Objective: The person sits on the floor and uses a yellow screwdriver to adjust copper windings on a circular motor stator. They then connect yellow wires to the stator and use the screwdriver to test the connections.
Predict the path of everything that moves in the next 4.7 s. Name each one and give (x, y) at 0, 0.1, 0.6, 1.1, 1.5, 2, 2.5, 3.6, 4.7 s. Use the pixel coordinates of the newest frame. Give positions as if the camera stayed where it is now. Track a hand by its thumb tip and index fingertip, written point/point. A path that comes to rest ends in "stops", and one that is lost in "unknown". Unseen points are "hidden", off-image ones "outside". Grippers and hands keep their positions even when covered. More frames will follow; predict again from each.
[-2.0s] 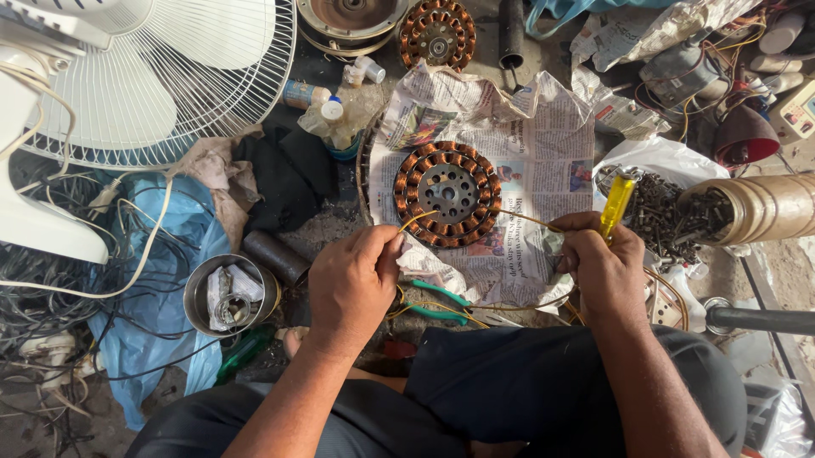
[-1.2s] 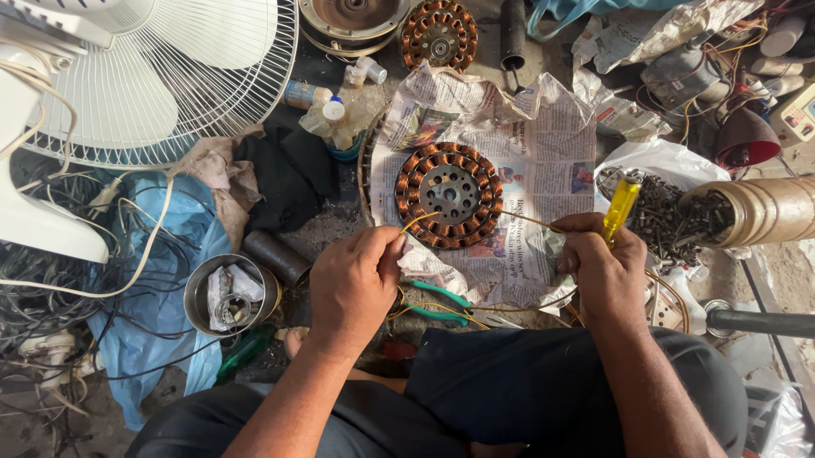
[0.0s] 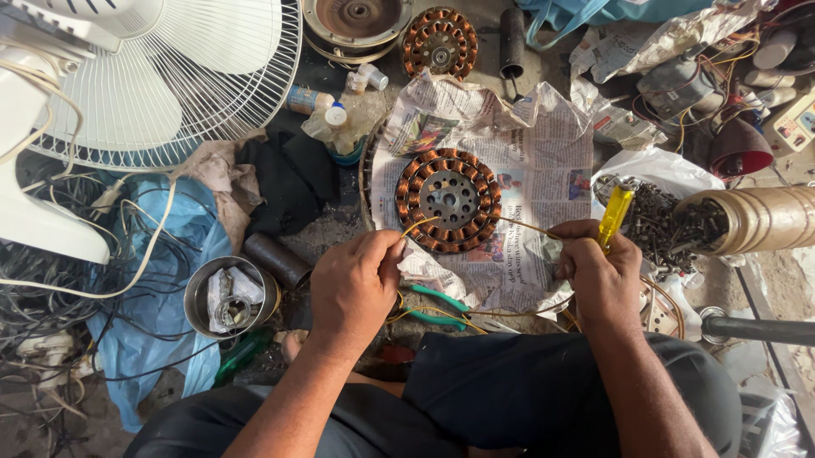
yellow screwdriver: (614, 216) (614, 219) (464, 358) (590, 239) (558, 232) (546, 227) (544, 227) (550, 225) (587, 273)
yellow test wire: (409, 230) (407, 232) (397, 265) (309, 225) (332, 220) (351, 221) (348, 223) (350, 221) (354, 218)
yellow test wire: (535, 229) (535, 230) (404, 263) (307, 215) (330, 212) (349, 211) (346, 213) (348, 211) (351, 207)
left hand: (396, 247)/(395, 239) (396, 246)/(393, 239) (398, 286)/(415, 288) (313, 234)/(325, 244) (336, 226)/(347, 229) (351, 228)/(366, 229) (350, 229)/(365, 229) (352, 226)/(367, 227) (356, 223)/(368, 224)
right hand: (573, 245)/(554, 235) (575, 244)/(558, 233) (440, 319)/(434, 303) (547, 192)/(544, 194) (503, 201)/(508, 204) (495, 197)/(503, 203) (493, 197)/(501, 201) (494, 198)/(501, 201) (612, 223)/(602, 207)

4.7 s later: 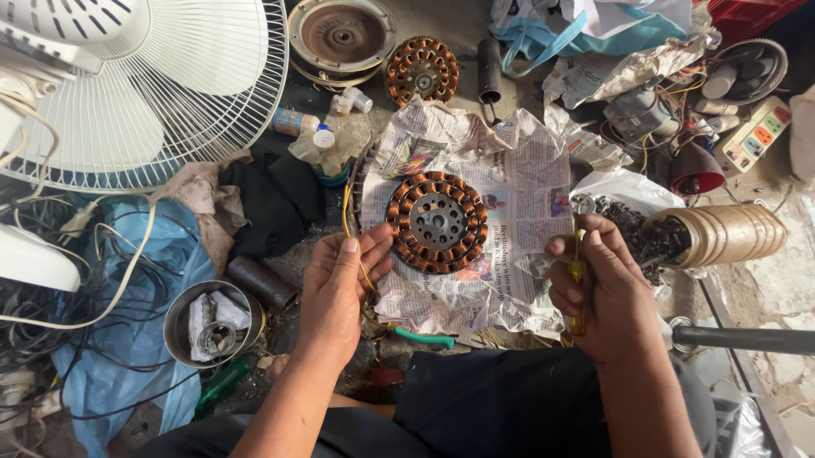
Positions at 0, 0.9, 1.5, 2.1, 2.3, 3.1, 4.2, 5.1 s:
yellow screwdriver: (576, 282) (642, 260) (550, 242) (534, 248) (533, 248) (539, 248) (615, 229) (592, 224)
yellow test wire: (348, 234) (349, 233) (350, 236) (349, 236) (349, 237) (351, 237) (417, 244) (410, 243)
yellow test wire: (345, 224) (346, 224) (349, 228) (347, 227) (348, 229) (350, 228) (542, 204) (526, 215)
left hand: (350, 239)/(362, 240) (350, 240)/(362, 239) (351, 242)/(363, 241) (350, 242)/(363, 241) (350, 242)/(364, 242) (350, 243)/(361, 242) (406, 256)/(399, 253) (403, 254)/(396, 254)
right hand: (597, 235)/(587, 220) (601, 242)/(591, 206) (502, 213)/(502, 210) (486, 221)/(491, 216) (486, 221)/(490, 216) (493, 224)/(495, 219) (565, 223)/(552, 214) (547, 227)/(534, 222)

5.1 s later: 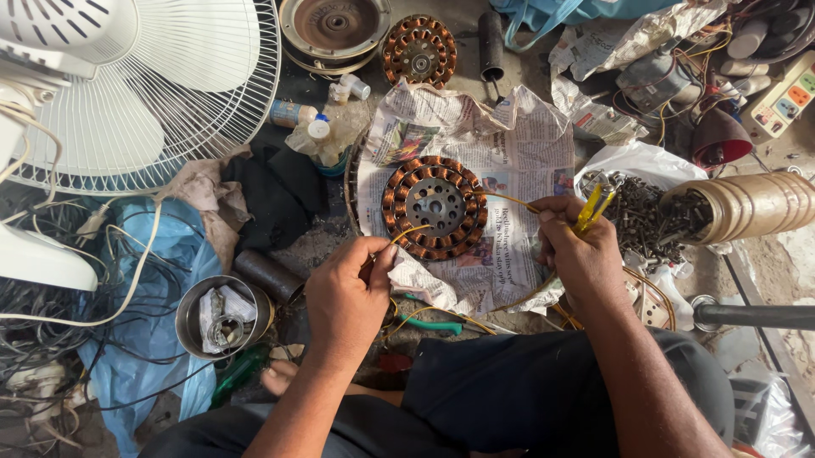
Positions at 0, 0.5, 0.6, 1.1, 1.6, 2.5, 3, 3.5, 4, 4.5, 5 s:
yellow screwdriver: (592, 210) (589, 209) (589, 209) (588, 207) (588, 207) (586, 211) (586, 212) (590, 213) (571, 319) (406, 388) (568, 256)
yellow test wire: (399, 237) (398, 237) (398, 237) (387, 234) (374, 238) (377, 239) (376, 240) (375, 239) (351, 242) (355, 276) (301, 231)
yellow test wire: (522, 202) (520, 202) (520, 202) (519, 202) (520, 202) (519, 206) (518, 206) (519, 206) (497, 288) (359, 273) (305, 228)
left hand: (392, 248)/(384, 249) (391, 249)/(384, 248) (391, 249)/(383, 247) (378, 244)/(370, 246) (370, 248)/(359, 255) (370, 253)/(361, 256) (370, 253)/(360, 258) (369, 252)/(359, 257) (357, 262)/(359, 267) (352, 295)/(374, 292) (312, 242)/(324, 243)
right hand: (544, 214)/(531, 209) (545, 215)/(532, 211) (545, 215)/(532, 212) (545, 216)/(531, 212) (545, 216)/(531, 213) (543, 218)/(530, 213) (542, 218)/(528, 214) (543, 220)/(531, 215) (514, 278)/(510, 264) (385, 316)/(381, 307) (516, 215)/(520, 215)

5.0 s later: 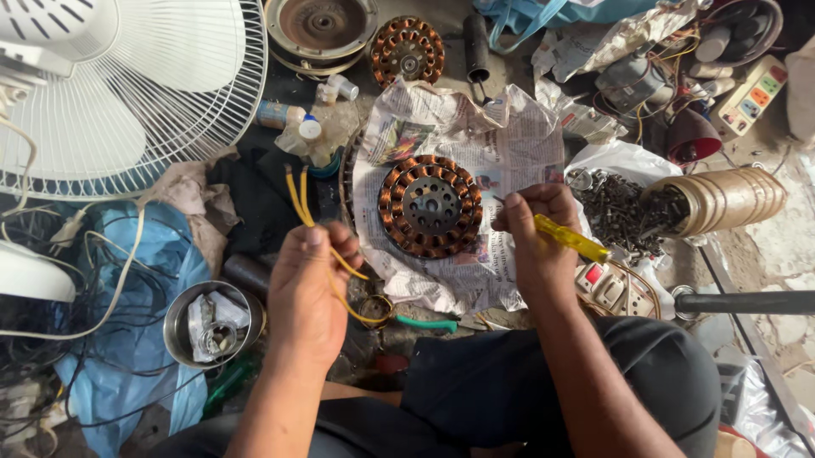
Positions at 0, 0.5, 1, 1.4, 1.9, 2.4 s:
yellow screwdriver: (564, 235) (531, 241) (520, 248) (525, 246) stops
yellow test wire: (306, 220) (337, 219) stops
yellow test wire: (309, 218) (342, 216) stops
left hand: (317, 231)/(328, 232) (343, 230)/(354, 232) stops
right hand: (513, 198)/(517, 198) (485, 216)/(492, 213) stops

